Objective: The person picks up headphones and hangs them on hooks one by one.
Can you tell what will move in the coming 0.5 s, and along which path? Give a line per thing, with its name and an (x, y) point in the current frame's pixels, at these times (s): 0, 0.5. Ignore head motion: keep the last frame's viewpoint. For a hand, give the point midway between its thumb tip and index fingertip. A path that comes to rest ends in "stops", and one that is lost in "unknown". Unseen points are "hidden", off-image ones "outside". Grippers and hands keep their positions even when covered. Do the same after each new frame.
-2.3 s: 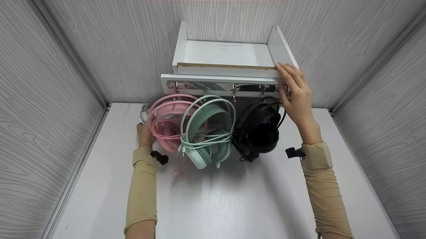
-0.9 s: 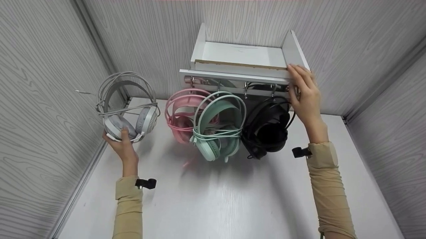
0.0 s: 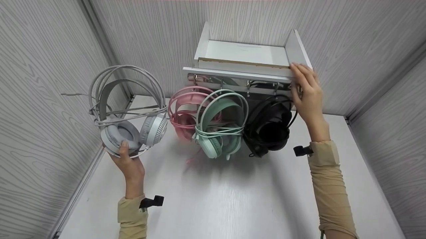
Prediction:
white-gray headphones: (128, 113) (148, 121)
left hand: (114, 133) (129, 141)

